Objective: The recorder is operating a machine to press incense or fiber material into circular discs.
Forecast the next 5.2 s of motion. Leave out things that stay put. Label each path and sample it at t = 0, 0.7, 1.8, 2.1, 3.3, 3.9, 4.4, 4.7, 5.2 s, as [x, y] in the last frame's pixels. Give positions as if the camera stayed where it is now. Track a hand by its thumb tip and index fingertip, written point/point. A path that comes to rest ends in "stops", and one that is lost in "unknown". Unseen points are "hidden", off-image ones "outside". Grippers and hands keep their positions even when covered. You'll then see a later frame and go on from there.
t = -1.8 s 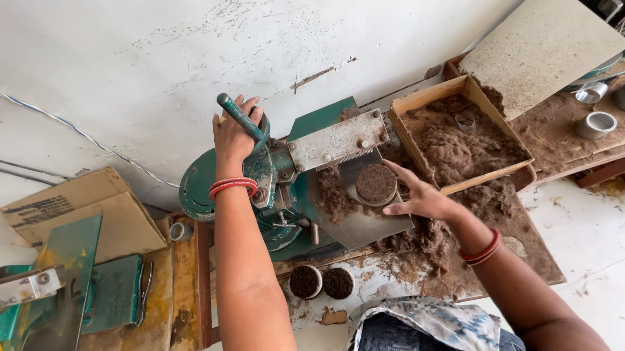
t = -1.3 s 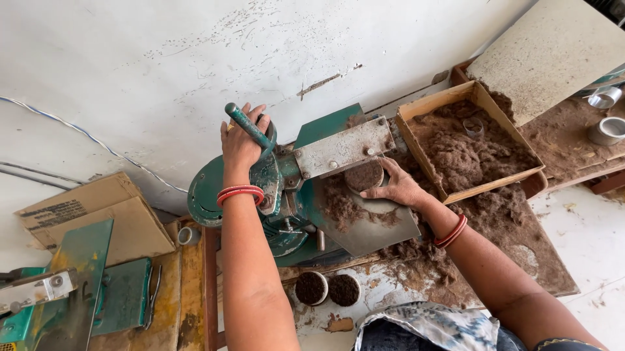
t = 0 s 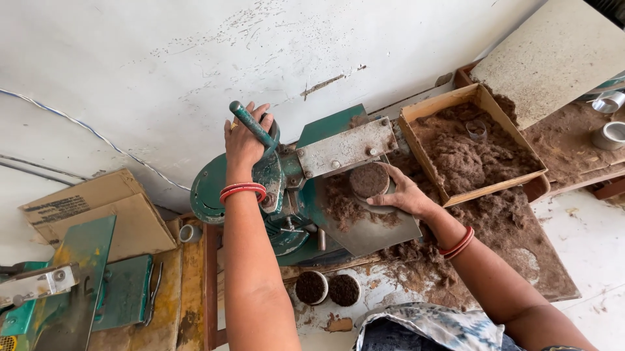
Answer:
round ring mold packed with brown fiber: [370, 181] [363, 168] [368, 174] [364, 172] [365, 172] [368, 174] [371, 177] [368, 171] [367, 169]
right hand: [371, 203]/[380, 163] [363, 172]/[375, 151] [369, 189]/[383, 155] [365, 176]/[368, 155] [367, 183]/[375, 154] [373, 191]/[383, 157] [373, 198]/[379, 161] [368, 184]/[379, 153] [372, 180]/[381, 155]

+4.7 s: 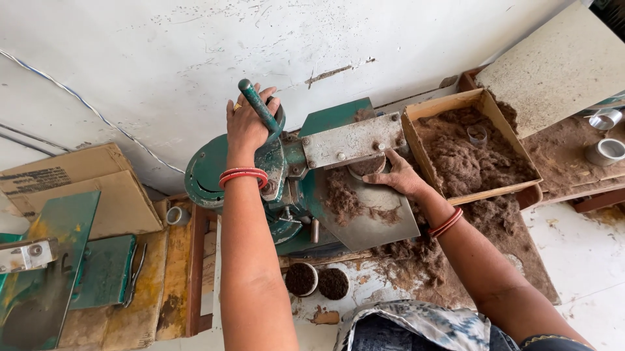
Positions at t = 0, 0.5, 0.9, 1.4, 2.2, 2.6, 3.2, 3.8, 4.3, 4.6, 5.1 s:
round ring mold packed with brown fiber: [367, 166] [366, 165] [375, 179] [368, 167] [375, 178] [369, 169] [369, 167] [370, 173] [364, 165] [371, 173] [372, 172]
right hand: [367, 179]/[379, 149] [370, 175]/[380, 151] [380, 205]/[383, 161] [369, 179]/[380, 151] [380, 202]/[381, 160] [370, 184]/[387, 151] [370, 180]/[380, 150] [373, 192]/[384, 157] [367, 165]/[376, 147] [377, 193]/[384, 158] [373, 191]/[383, 156]

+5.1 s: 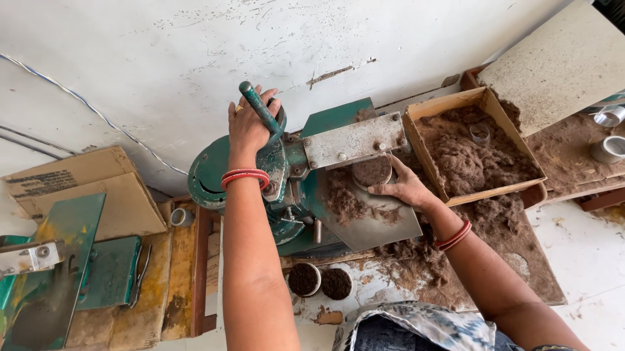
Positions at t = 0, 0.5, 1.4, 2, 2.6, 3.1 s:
right hand: [373, 190]/[382, 154] [364, 165]/[367, 150] [373, 186]/[386, 153] [373, 172]/[383, 149] [375, 194]/[385, 156] [368, 166]/[375, 147]

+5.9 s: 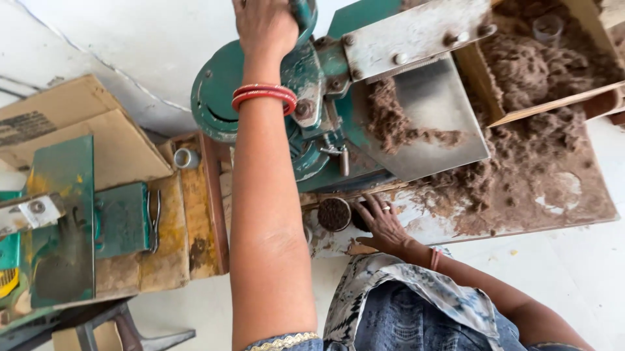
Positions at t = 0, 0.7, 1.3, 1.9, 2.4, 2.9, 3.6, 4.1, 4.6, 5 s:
round ring mold packed with brown fiber: [362, 216] [375, 140] [440, 116] [403, 89] [396, 87] [390, 88] [402, 108] [393, 94] [390, 89] [394, 93]
right hand: [357, 236]/[354, 204] [359, 158]/[356, 119] [418, 149]/[464, 73] [397, 121]/[415, 72] [391, 114]/[413, 67] [386, 100]/[395, 71] [409, 136]/[408, 89] [392, 116]/[407, 74] [391, 95]/[398, 69] [393, 107]/[399, 69]

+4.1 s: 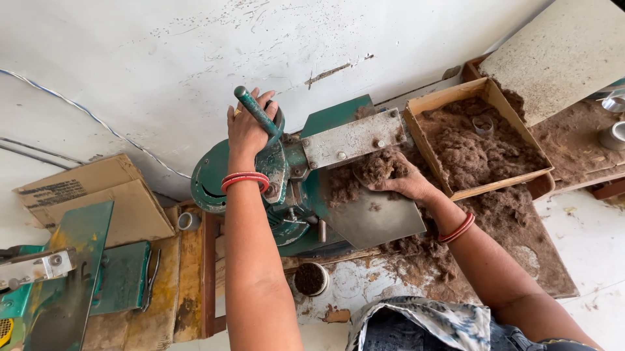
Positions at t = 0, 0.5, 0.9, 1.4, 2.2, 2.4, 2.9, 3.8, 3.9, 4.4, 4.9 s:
right hand: [373, 187]/[388, 152] [375, 169]/[383, 147] [375, 179]/[381, 148] [383, 195]/[389, 157] [365, 172]/[362, 162] [366, 176]/[364, 169] [380, 198]/[390, 155] [365, 172]/[363, 152] [368, 175]/[366, 154] [378, 199]/[389, 157] [367, 181]/[373, 150]

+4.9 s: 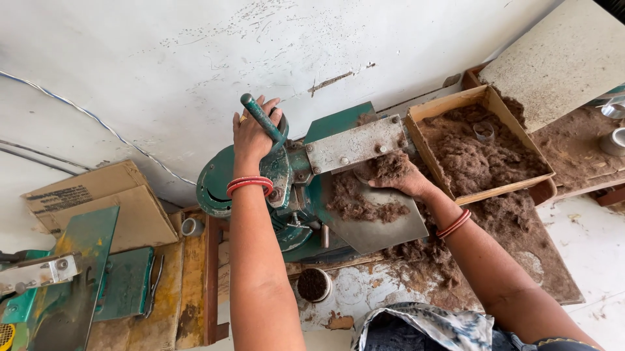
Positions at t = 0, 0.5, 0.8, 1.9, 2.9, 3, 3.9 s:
round ring mold packed with brown fiber: [372, 172] [372, 173] [378, 185] [371, 173] [369, 173] [369, 172] [373, 179]
right hand: [369, 186]/[375, 155] [370, 186]/[371, 163] [389, 207]/[382, 171] [373, 180]/[373, 157] [369, 187]/[373, 162] [368, 183]/[373, 162] [374, 199]/[381, 163]

